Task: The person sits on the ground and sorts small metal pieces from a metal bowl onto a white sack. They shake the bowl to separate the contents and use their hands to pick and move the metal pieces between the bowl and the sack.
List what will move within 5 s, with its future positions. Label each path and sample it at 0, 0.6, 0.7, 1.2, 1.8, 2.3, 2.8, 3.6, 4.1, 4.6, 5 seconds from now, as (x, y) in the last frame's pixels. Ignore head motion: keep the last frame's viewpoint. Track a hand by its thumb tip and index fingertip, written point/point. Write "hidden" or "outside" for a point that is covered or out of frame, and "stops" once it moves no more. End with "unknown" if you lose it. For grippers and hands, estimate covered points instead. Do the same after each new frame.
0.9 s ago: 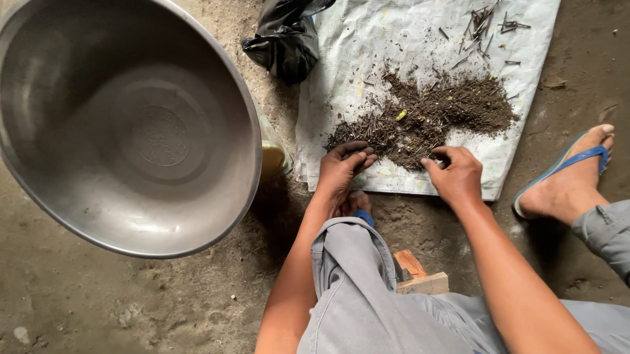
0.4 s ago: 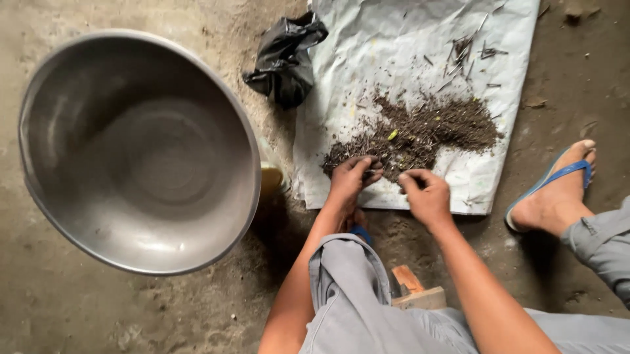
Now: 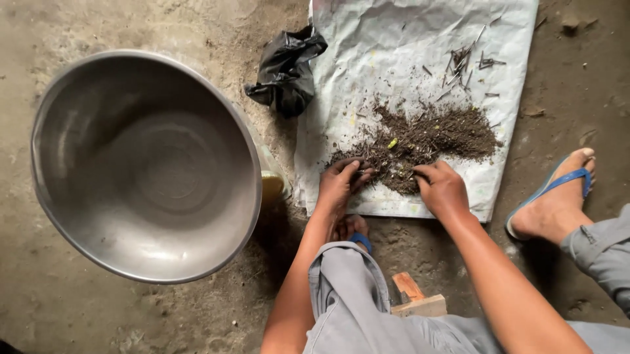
bunch of small metal nails: hidden (364, 170) (366, 170) (385, 181) (360, 178) (379, 178) (369, 189) (389, 181) (372, 182) (364, 180) (379, 178)
left hand: (360, 161)/(364, 158) (358, 162)/(364, 161) (362, 162)/(369, 161) (385, 167)/(392, 168) (360, 175)/(364, 168) (374, 166)/(383, 168) (371, 180)/(374, 175) (383, 168)/(394, 171) (371, 174)/(376, 173) (360, 171)/(367, 170) (374, 169)/(381, 167)
right hand: (419, 179)/(416, 171) (435, 176)/(436, 175) (436, 179)/(436, 177) (421, 181)/(423, 179) (430, 178)/(431, 175) (420, 187)/(429, 176) (438, 176)/(439, 166) (426, 192)/(426, 187) (427, 199)/(429, 195) (419, 199)/(421, 193) (406, 194)/(414, 179)

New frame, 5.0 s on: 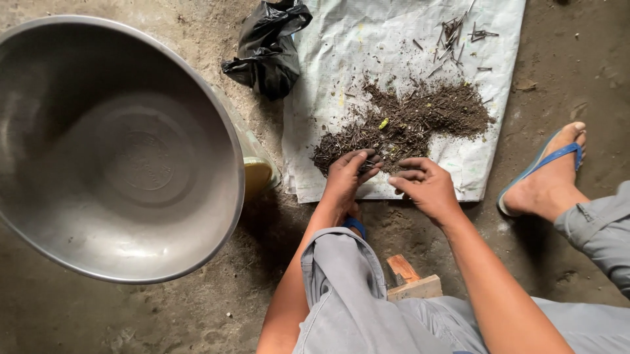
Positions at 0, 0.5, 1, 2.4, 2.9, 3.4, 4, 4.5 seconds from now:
bunch of small metal nails: (369, 162) (344, 164) (331, 165) (154, 182) (59, 192) stops
left hand: (364, 152)/(371, 150) (344, 154)/(346, 148) (325, 156)/(334, 145) outside/(67, 199) (500, 83)/(491, 39) (483, 102)/(500, 71) (353, 154)/(356, 144) (333, 169)/(340, 166)
right hand: (397, 177)/(405, 161) (427, 148)/(429, 141) (409, 149)/(409, 146) (377, 150)/(376, 146) (490, 91)/(433, 68) (495, 79)/(466, 63) (130, 193)/(125, 196) (131, 187)/(116, 188)

